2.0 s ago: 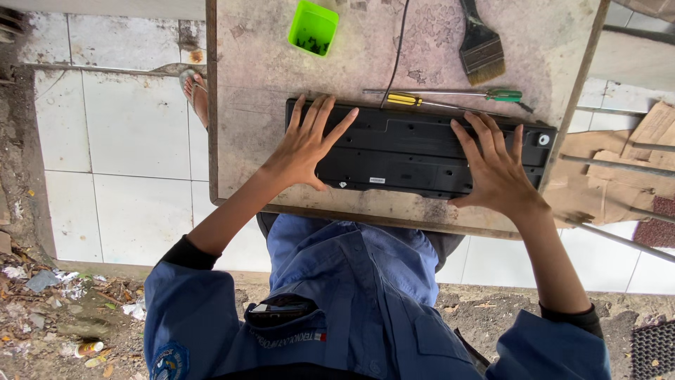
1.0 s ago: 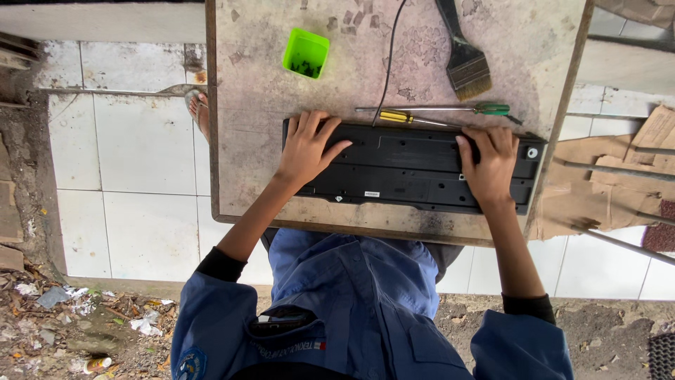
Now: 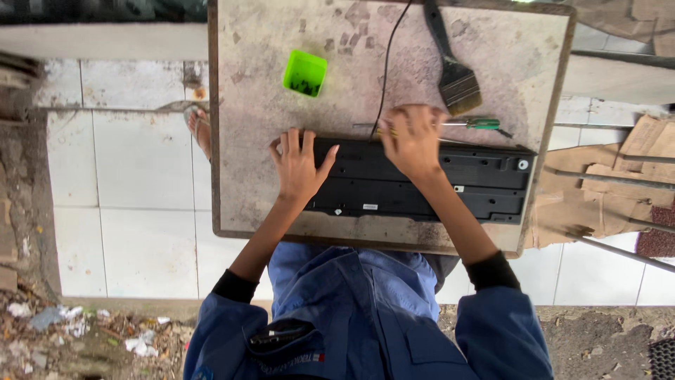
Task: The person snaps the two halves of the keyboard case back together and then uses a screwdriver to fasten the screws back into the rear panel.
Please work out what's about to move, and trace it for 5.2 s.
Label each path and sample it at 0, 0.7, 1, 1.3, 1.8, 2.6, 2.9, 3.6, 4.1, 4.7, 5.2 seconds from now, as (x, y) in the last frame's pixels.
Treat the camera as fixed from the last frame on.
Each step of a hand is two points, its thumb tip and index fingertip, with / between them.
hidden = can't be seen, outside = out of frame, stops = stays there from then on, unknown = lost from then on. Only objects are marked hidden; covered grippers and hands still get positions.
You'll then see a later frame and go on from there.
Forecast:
black keyboard: (406, 179) (402, 197) (403, 196) (410, 195) (413, 198) (385, 189) (387, 203) (393, 211) (382, 226) (387, 193) (387, 190)
left hand: (337, 154)/(313, 143) (329, 167)/(302, 161) (331, 169)/(303, 161) (355, 184)/(314, 176) (353, 208)/(318, 188) (342, 149)/(305, 164) (338, 160)/(311, 166) (292, 231)/(298, 198) (290, 261)/(296, 225) (308, 223)/(305, 199) (290, 220)/(301, 168)
right hand: (381, 127)/(391, 124) (532, 174)/(519, 180) (541, 180)/(525, 189) (568, 203)/(550, 202) (426, 206)/(454, 188) (410, 239)/(419, 214) (439, 257)/(435, 240) (444, 251)/(446, 227) (493, 274)/(470, 235) (468, 238)/(465, 206) (473, 230)/(473, 188)

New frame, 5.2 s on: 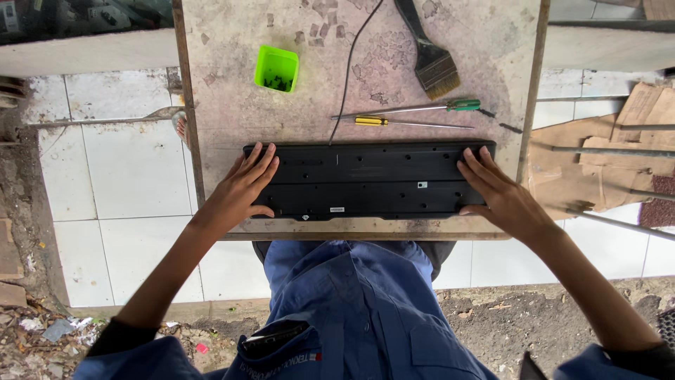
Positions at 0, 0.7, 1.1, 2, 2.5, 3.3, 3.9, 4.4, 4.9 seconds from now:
left hand: (277, 218)/(282, 165) (266, 193)/(279, 156) (275, 185)/(276, 162) (340, 154)/(331, 143) (355, 160)/(329, 148) (381, 159)/(369, 150) (392, 174)/(370, 150) (394, 187)/(371, 163) (309, 177)/(278, 159)
right hand: (460, 214)/(457, 171) (467, 221)/(457, 173) (466, 220)/(458, 172) (382, 157)/(388, 146) (390, 158)/(403, 144) (472, 158)/(488, 143) (484, 164)/(499, 147) (472, 181)/(496, 165) (476, 188)/(505, 173)

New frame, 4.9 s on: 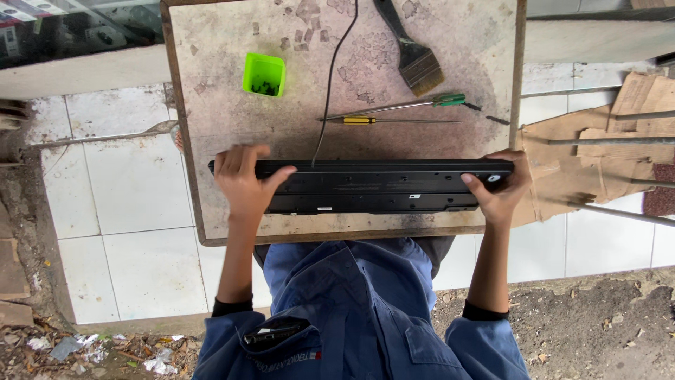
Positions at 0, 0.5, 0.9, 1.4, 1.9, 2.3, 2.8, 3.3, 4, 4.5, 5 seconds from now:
black keyboard: (362, 187) (358, 185) (358, 181) (355, 172) (355, 174) (355, 172) stops
left hand: (299, 175)/(268, 159) (283, 155)/(268, 167) (281, 143)/(269, 161) (284, 128)/(274, 147) (325, 174)/(322, 161) (344, 194)/(338, 176) (337, 193)/(338, 189) (364, 208)/(348, 159) (305, 227)/(300, 150) (317, 223)/(303, 148) (307, 226)/(300, 147)
right hand: (465, 179)/(494, 163) (415, 174)/(430, 152) (409, 170)/(425, 150) (403, 154)/(415, 134) (401, 159)/(409, 138) (401, 196)/(393, 160) (400, 192)/(393, 161) (399, 199)/(394, 162) (389, 215)/(351, 156) stops

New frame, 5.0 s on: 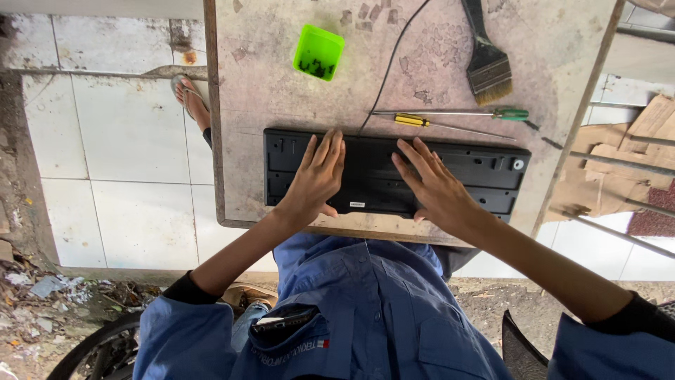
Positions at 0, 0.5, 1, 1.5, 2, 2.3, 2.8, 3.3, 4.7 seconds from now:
black keyboard: (393, 176) (398, 180) (400, 175) (398, 176) (394, 183) (395, 184) (392, 189) (398, 183) (375, 179)
left hand: (335, 224)/(345, 146) (314, 228)/(338, 144) (290, 219)/(310, 139) (296, 211)/(311, 140) (299, 186)/(266, 163) (255, 169)/(257, 167) (257, 163)/(256, 166) (262, 176)/(262, 159) (330, 202)/(297, 152)
right hand: (419, 229)/(393, 163) (447, 236)/(461, 159) (469, 227)/(478, 157) (465, 231)/(478, 158) (506, 235)/(526, 212) (515, 215)/(517, 206) (506, 220)/(513, 213) (508, 216)/(525, 200) (334, 217)/(320, 151)

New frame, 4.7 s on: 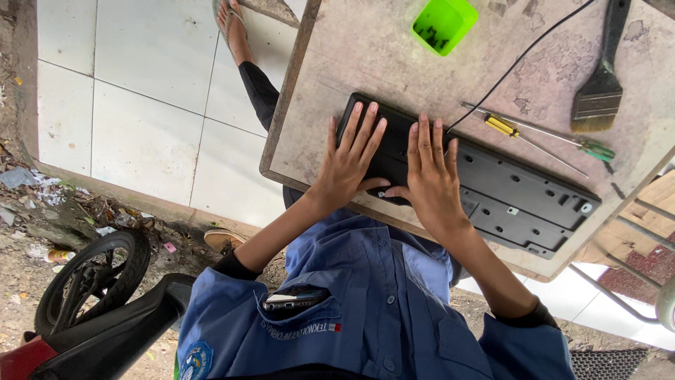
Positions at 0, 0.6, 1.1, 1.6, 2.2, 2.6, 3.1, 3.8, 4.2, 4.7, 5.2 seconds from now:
left hand: (396, 185)/(387, 123) (393, 182)/(403, 153) (384, 220)/(380, 159) (379, 218)/(379, 159) (387, 168)/(379, 137) (411, 165)/(426, 131) (420, 174)/(434, 133) (426, 178)/(441, 137) (428, 178)/(443, 139) (426, 178)/(438, 139) (424, 180)/(436, 141)
right hand: (391, 201)/(412, 130) (388, 201)/(411, 131) (383, 198)/(407, 131) (384, 199)/(409, 132) (421, 190)/(446, 153) (542, 207)/(571, 179) (492, 212)/(524, 184) (524, 230)/(523, 209) (518, 315)/(510, 286) (517, 214)/(519, 208) (544, 153)/(557, 154)

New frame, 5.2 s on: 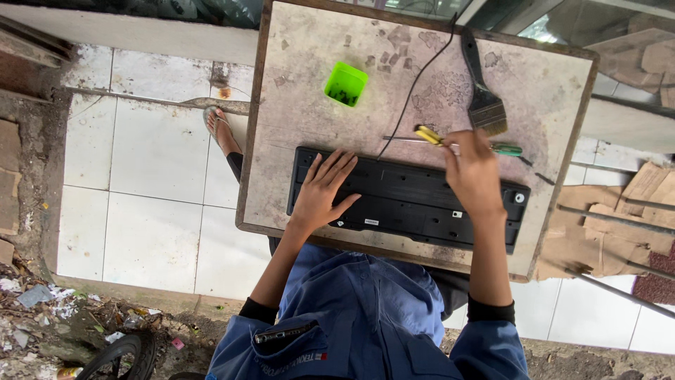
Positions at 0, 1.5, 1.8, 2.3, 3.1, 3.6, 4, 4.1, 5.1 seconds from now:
yellow-handled screwdriver: (448, 147) (441, 159) (433, 196) (440, 218) (533, 236) (549, 255) (555, 264) (552, 262) (491, 269)
left hand: (362, 198)/(359, 163) (317, 169)/(308, 146) (344, 178)/(345, 161) (350, 181)/(350, 159) (421, 236)/(423, 204) (407, 234)/(406, 233) (395, 226)/(395, 230) (395, 225)/(396, 228) (400, 229)/(401, 221)
right hand: (445, 154)/(450, 151) (442, 162)/(449, 156) (445, 204)/(450, 201) (456, 228)/(462, 225) (563, 250)/(551, 247) (580, 272)/(587, 260) (587, 280)/(585, 268) (585, 277)/(588, 263) (516, 285)/(533, 276)

